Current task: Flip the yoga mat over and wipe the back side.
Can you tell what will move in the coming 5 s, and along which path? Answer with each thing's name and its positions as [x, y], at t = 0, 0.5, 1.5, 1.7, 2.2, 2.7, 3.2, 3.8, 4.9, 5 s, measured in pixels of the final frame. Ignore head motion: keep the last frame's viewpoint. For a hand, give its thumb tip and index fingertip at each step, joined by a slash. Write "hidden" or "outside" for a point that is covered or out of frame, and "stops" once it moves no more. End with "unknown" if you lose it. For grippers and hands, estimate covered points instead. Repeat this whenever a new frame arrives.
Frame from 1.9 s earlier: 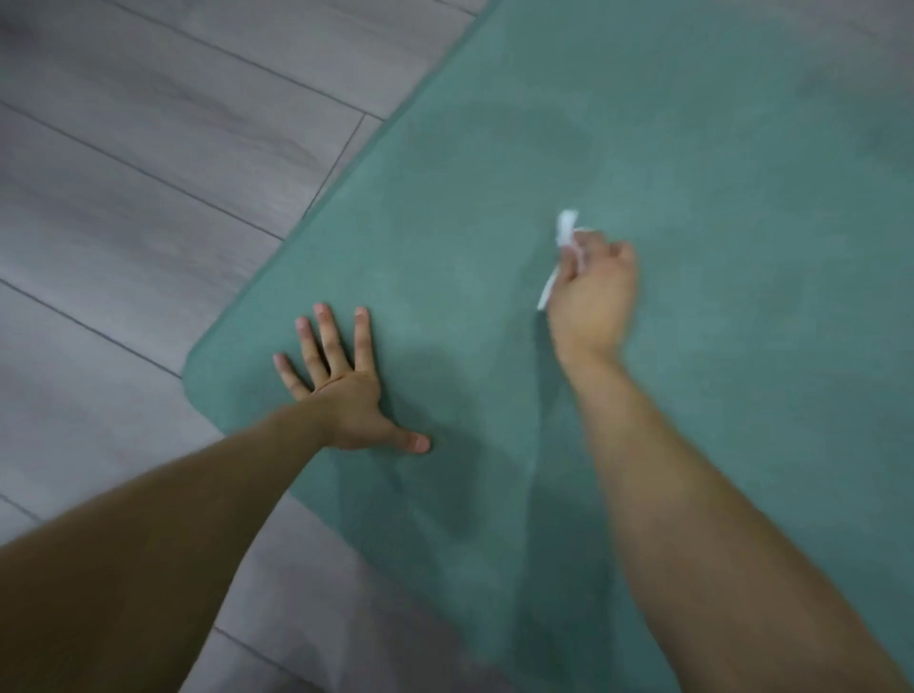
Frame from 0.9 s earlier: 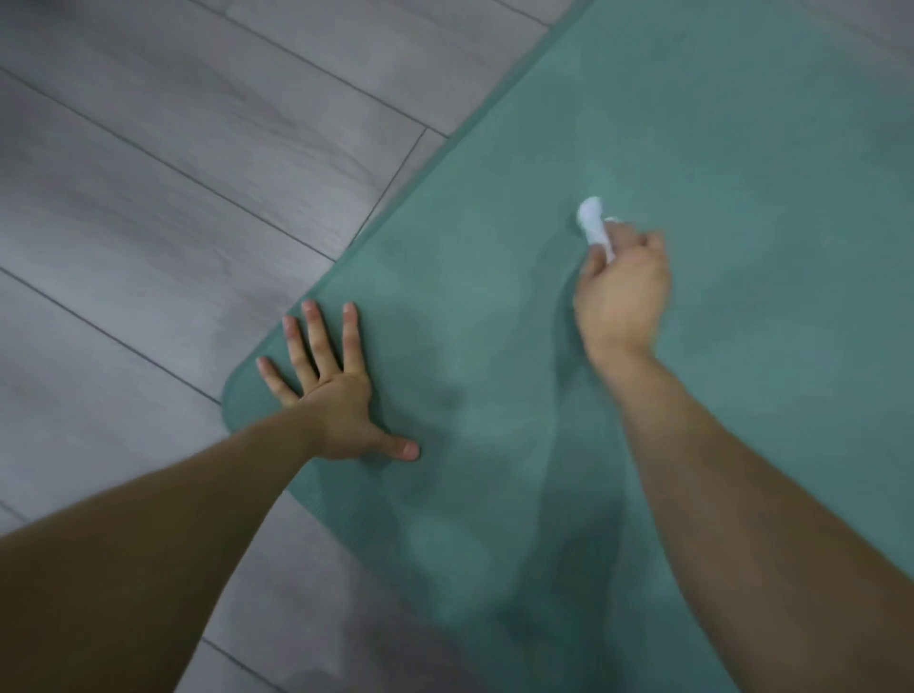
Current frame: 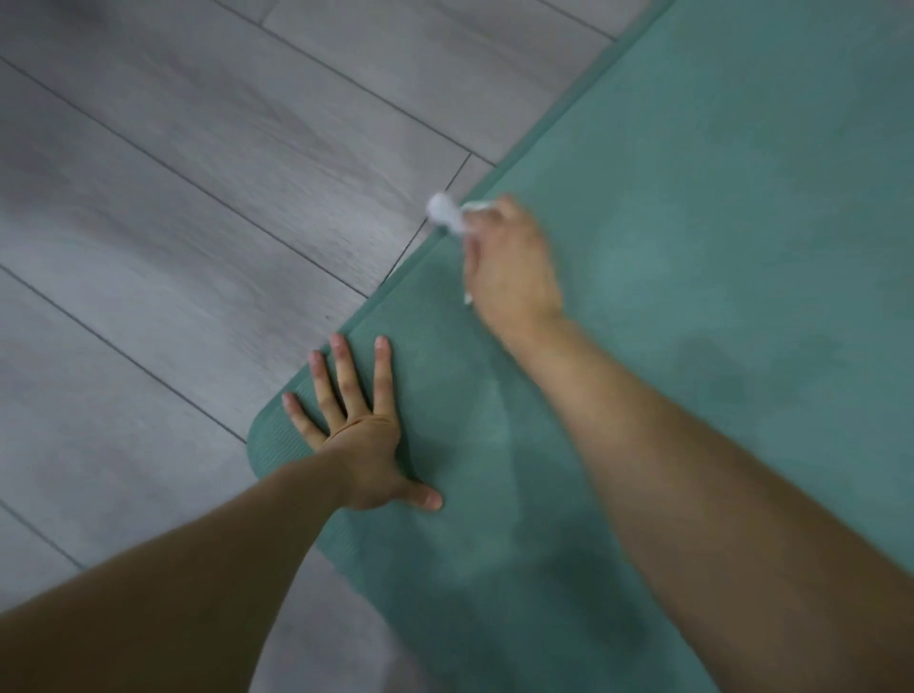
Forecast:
white wet wipe: [454, 219] [373, 308] [565, 235] [699, 199] [565, 304] [575, 276] [784, 186] [783, 178] [731, 299] [589, 395]
left hand: [454, 516]/[380, 340] [453, 515]/[378, 339] [452, 514]/[384, 338] [453, 510]/[384, 337] [523, 339]/[506, 285] [511, 340]/[495, 284] stops
right hand: [482, 236]/[472, 227] [410, 310]/[393, 297] [575, 248]/[563, 221] [712, 227]/[707, 204] [584, 321]/[564, 299] [601, 291]/[582, 271] [819, 167]/[802, 154] [784, 185]/[770, 188] [735, 321]/[724, 317] [606, 415]/[586, 406]

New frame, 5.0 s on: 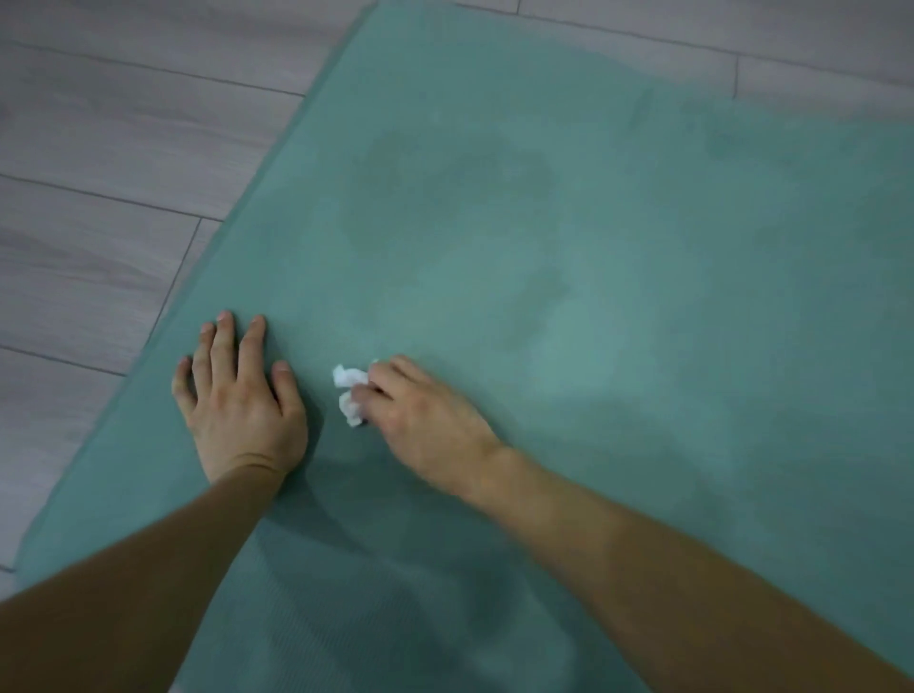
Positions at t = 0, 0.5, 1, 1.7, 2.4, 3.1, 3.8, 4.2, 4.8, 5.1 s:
white wet wipe: [351, 391] [676, 255] [631, 235] [437, 307] [603, 298] [749, 301] [647, 418] [808, 285] [706, 444] outside
left hand: [277, 364]/[251, 323] [412, 381]/[373, 348] [405, 381]/[369, 347] [399, 387]/[367, 347] [401, 382]/[368, 344] [405, 380]/[388, 337] [692, 526]/[546, 384] [714, 530]/[557, 380] [713, 541]/[590, 373] [767, 544]/[718, 365]
right hand: [372, 404]/[356, 403] [706, 276]/[685, 263] [643, 245]/[645, 252] [469, 316]/[438, 308] [619, 313]/[630, 324] [735, 320]/[743, 334] [676, 428]/[633, 406] [845, 314]/[816, 293] [736, 460]/[692, 439] outside

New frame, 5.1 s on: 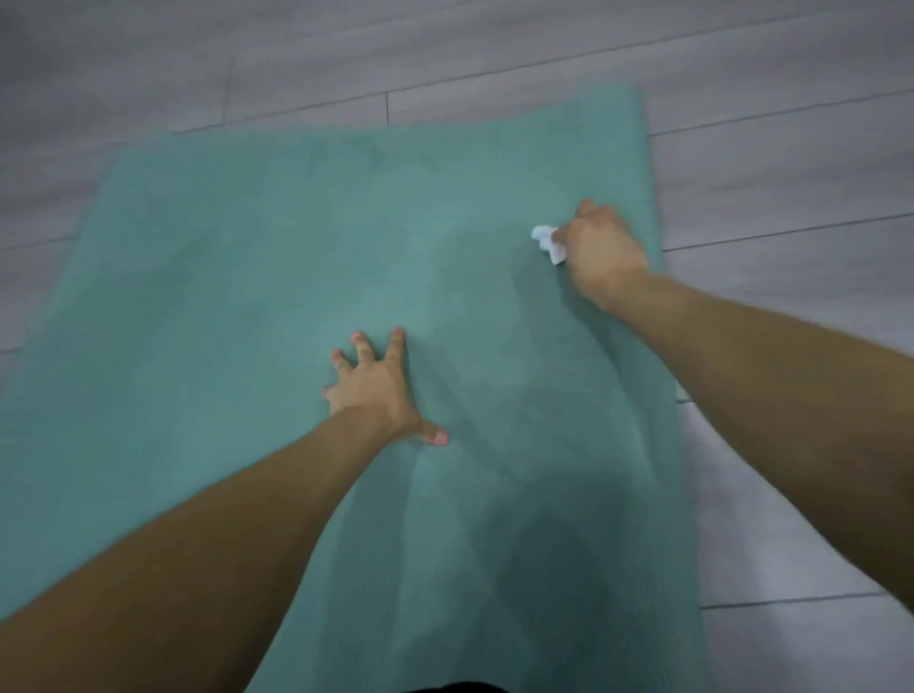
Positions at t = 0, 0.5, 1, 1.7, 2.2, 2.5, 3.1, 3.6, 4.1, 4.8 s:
white wet wipe: [550, 243] [530, 229] [565, 255] [582, 388] [609, 403] [602, 243] [542, 301] [614, 361] [643, 319] [604, 210]
left hand: [456, 444]/[398, 322] [453, 442]/[397, 318] [456, 444]/[400, 317] [519, 451]/[520, 314] [521, 450]/[520, 315] [516, 448]/[515, 312] [519, 444]/[517, 305] [521, 444]/[522, 301] [530, 372]/[543, 230] [533, 367]/[546, 227]
right hand: [554, 245]/[549, 244] [541, 229]/[541, 233] [583, 257]/[582, 259] [617, 404]/[584, 388] [632, 398]/[596, 403] [633, 249]/[598, 247] [554, 300]/[549, 303] [631, 364]/[623, 367] [668, 320]/[628, 314] [618, 207]/[605, 212]

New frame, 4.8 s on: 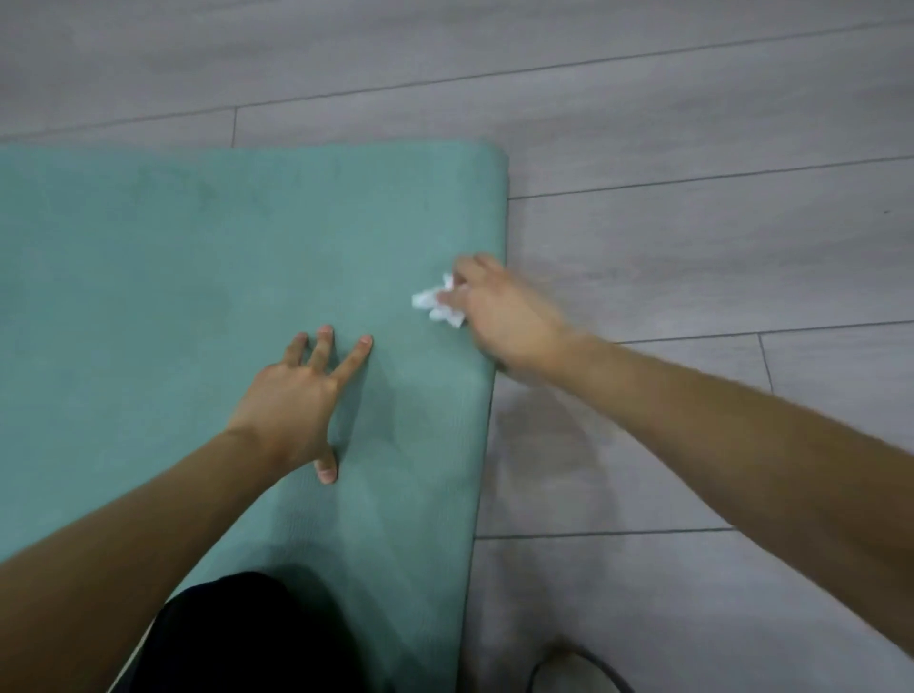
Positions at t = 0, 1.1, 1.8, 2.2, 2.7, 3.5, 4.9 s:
white wet wipe: [441, 302] [411, 288] [463, 171] [453, 190] [436, 345] [392, 376] [424, 205]
left hand: [341, 483]/[369, 322] [337, 477]/[366, 323] [338, 477]/[364, 322] [337, 477]/[365, 325] [363, 447]/[356, 355] [347, 366]/[356, 377] [299, 311]/[273, 287]
right hand: [454, 302]/[447, 300] [416, 292]/[427, 286] [488, 185]/[481, 179] [471, 195]/[473, 189] [439, 341]/[449, 339] [443, 333]/[432, 336] [379, 240]/[399, 192]

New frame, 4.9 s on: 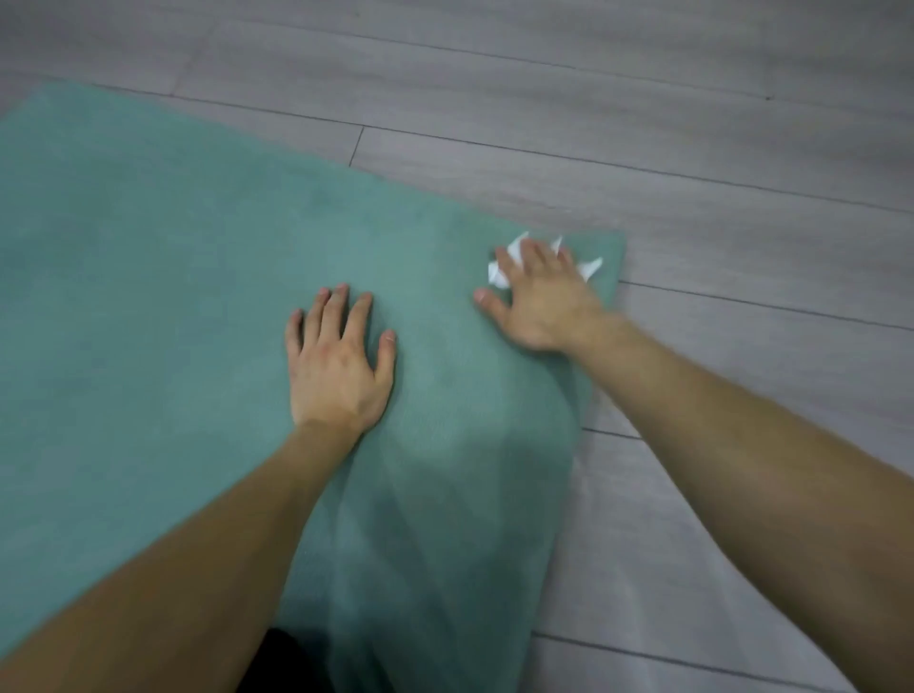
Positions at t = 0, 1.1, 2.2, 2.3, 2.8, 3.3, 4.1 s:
white wet wipe: [537, 263] [506, 422] [554, 263] [473, 232] [551, 273] [543, 243] [370, 190]
left hand: [385, 331]/[361, 300] [366, 332]/[357, 296] [292, 259]/[293, 217] [294, 255]/[302, 216] [287, 256]/[305, 219] stops
right hand: [489, 285]/[510, 243] [469, 495]/[478, 407] [483, 271]/[551, 246] [407, 245]/[472, 217] [489, 273]/[561, 264] [498, 247]/[555, 235] [308, 215]/[348, 182]

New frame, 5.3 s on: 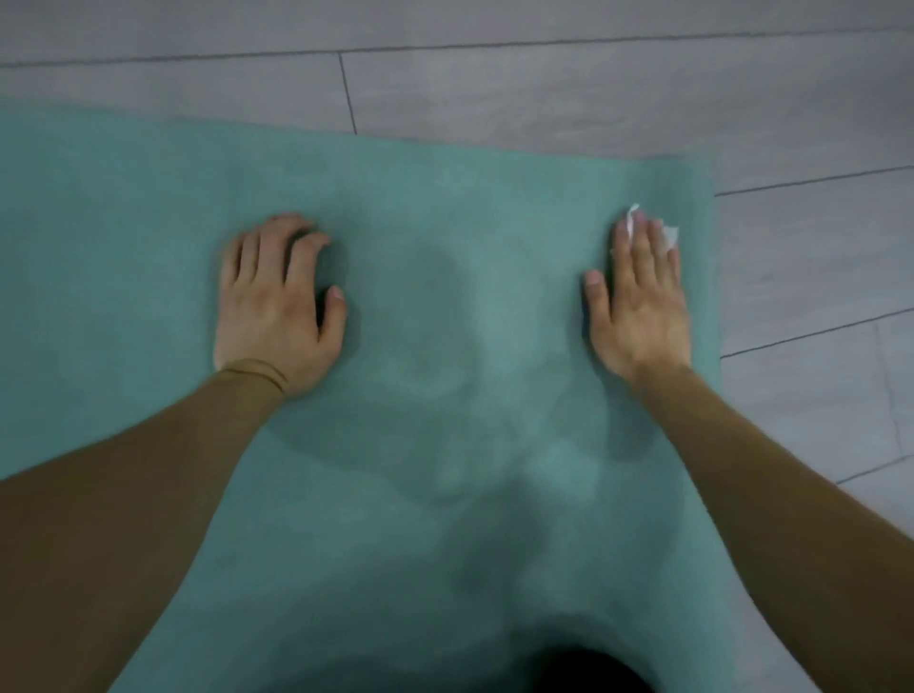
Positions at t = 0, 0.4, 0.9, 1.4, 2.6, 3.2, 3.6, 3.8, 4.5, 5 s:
white wet wipe: [647, 230] [485, 248] [271, 221] [175, 189] [172, 121] [135, 165] [187, 177] outside [138, 106] outside
left hand: [331, 285]/[314, 241] [265, 381]/[165, 280] [230, 432]/[88, 256] [225, 432]/[91, 264] [225, 424]/[85, 262] [164, 440]/[21, 271] [57, 443]/outside [55, 441]/outside [53, 443]/outside [46, 434]/outside
right hand: [594, 266]/[634, 216] [456, 312]/[470, 244] [263, 296]/[254, 228] [139, 261]/[144, 190] [146, 198]/[150, 123] [128, 251]/[115, 182] [107, 239]/[173, 178] outside [115, 184]/[143, 110] outside

